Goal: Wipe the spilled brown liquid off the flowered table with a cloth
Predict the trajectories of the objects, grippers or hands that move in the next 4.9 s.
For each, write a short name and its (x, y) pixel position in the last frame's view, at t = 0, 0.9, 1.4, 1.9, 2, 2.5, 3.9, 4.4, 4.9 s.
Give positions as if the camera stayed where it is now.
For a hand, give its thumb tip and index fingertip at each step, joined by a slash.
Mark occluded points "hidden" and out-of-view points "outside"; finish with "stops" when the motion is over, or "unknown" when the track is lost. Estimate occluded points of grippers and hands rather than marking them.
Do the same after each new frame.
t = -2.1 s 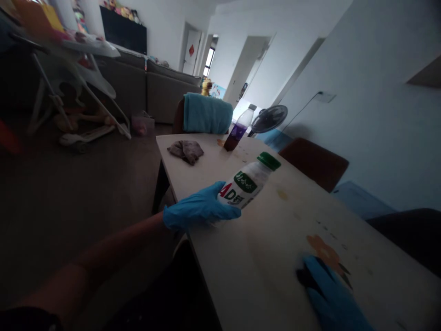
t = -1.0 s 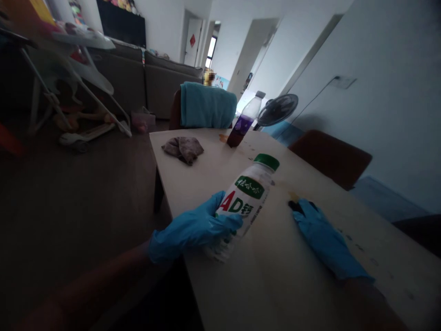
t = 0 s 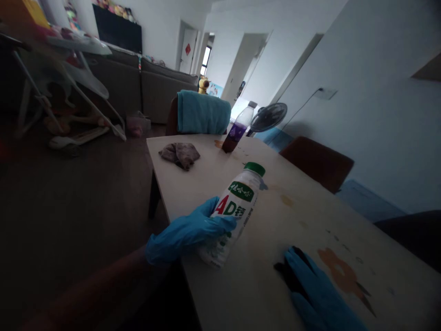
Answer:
white drink bottle with green cap: (238, 217) (247, 229) (310, 255) (346, 269) (350, 273) (331, 247) (418, 264) (324, 215) (310, 225)
black cloth: (289, 271) (324, 240) outside outside outside (367, 292) outside (386, 323) outside
right hand: (294, 286)/(290, 253) (315, 235)/(311, 223) outside/(416, 325) unknown

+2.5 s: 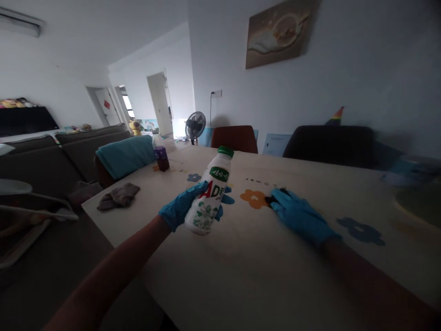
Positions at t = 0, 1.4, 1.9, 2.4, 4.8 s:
white drink bottle with green cap: (210, 191) (261, 170) (223, 174) (214, 186) (207, 182)
black cloth: (276, 200) (289, 224) (285, 209) (289, 229) (321, 245)
left hand: (206, 181)/(226, 191) (272, 180)/(261, 173) (230, 181)/(222, 174) (222, 195)/(214, 187) (212, 189)/(206, 183)
right hand: (274, 202)/(272, 191) (289, 229)/(287, 211) (286, 212)/(283, 200) (291, 234)/(289, 216) (323, 249)/(315, 230)

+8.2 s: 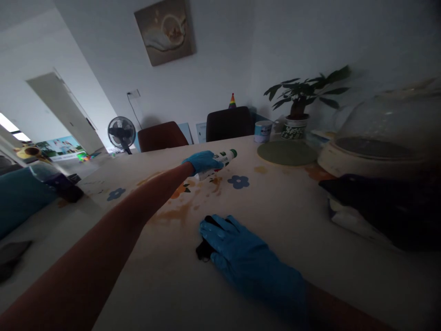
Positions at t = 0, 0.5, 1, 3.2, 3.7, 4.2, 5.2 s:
white drink bottle with green cap: (215, 164) (196, 192) (207, 197) (124, 173) (107, 209) (132, 168) hidden
left hand: (223, 166)/(214, 167) (200, 198)/(196, 188) (210, 207)/(208, 193) (135, 172)/(136, 170) (122, 211)/(115, 211) (147, 168)/(138, 167) unknown
right hand: (210, 253)/(197, 230) (211, 249)/(199, 226) (213, 251)/(201, 228) (215, 246)/(203, 227) stops

